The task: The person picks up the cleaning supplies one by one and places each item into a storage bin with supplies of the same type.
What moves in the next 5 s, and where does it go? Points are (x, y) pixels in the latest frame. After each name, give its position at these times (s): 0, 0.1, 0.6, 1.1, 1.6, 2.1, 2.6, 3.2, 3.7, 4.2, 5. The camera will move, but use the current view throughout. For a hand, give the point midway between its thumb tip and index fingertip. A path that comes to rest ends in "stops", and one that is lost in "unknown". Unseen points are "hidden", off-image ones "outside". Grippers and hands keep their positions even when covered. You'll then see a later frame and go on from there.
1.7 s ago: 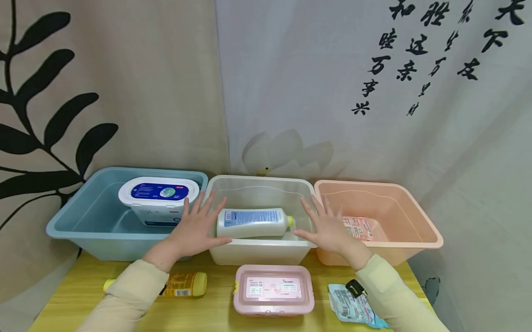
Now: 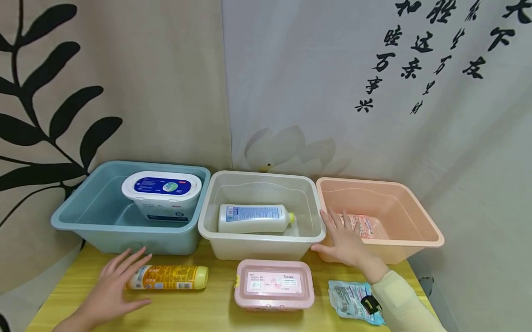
yellow-orange cleaner bottle: (160, 278) (160, 278) (160, 278) (160, 278) (162, 284) (161, 285) (159, 287) (165, 279) (163, 278) (162, 277) (162, 263)
left hand: (149, 275) (147, 276) (150, 275) (157, 280) (152, 287) (144, 292) (141, 293) (144, 285) (143, 283) (139, 281) (137, 267)

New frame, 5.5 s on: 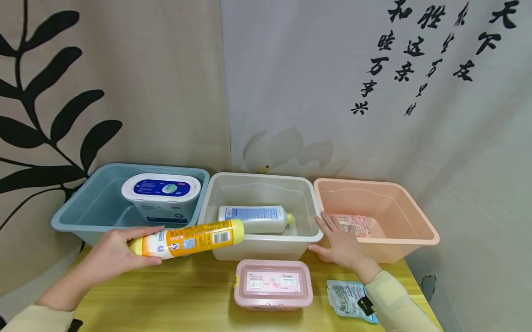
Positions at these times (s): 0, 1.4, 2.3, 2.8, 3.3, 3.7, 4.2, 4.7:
yellow-orange cleaner bottle: (185, 241) (250, 200) (259, 196) (255, 200) (254, 199) (254, 200) stops
left hand: (159, 244) (228, 197) (244, 191) (243, 194) (240, 197) (239, 198) (239, 199) (243, 198)

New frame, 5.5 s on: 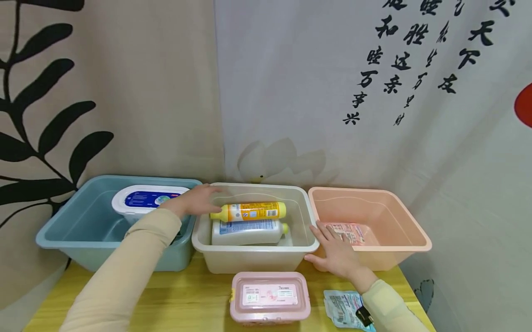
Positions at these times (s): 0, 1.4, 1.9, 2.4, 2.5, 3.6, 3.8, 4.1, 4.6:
left hand: (217, 200) (120, 214) (92, 224) (90, 229) (91, 228) unknown

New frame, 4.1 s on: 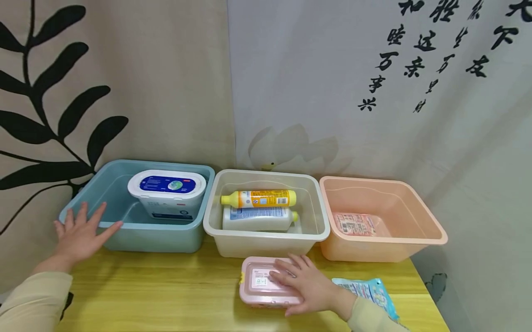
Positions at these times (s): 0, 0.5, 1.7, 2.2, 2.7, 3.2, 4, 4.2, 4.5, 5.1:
pink lidded plastic box: (278, 282) (278, 282) (279, 283) (276, 282) (266, 273) (258, 253) (230, 220) (222, 213) (210, 202) (185, 185)
right hand: (273, 293) (272, 293) (273, 295) (274, 295) (267, 286) (258, 266) (230, 229) (223, 222) (210, 211) (184, 191)

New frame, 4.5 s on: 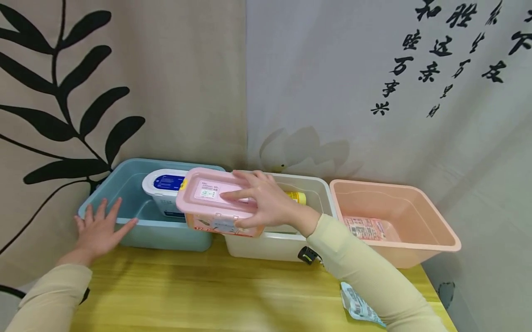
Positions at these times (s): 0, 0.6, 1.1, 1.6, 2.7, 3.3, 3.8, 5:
pink lidded plastic box: (224, 201) (200, 184) (183, 181) (171, 182) (173, 195) (172, 198) (171, 201) (172, 209)
right hand: (224, 210) (200, 190) (184, 186) (170, 187) (166, 201) (165, 208) stops

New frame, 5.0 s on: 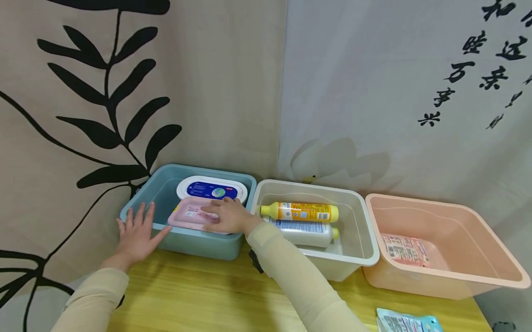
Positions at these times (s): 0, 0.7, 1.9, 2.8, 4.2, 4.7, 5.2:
left hand: (157, 214) (157, 214) (188, 219) (242, 228) (261, 240) stops
right hand: (197, 218) (198, 209) (255, 213) (296, 224) (394, 299) (388, 322) (387, 326)

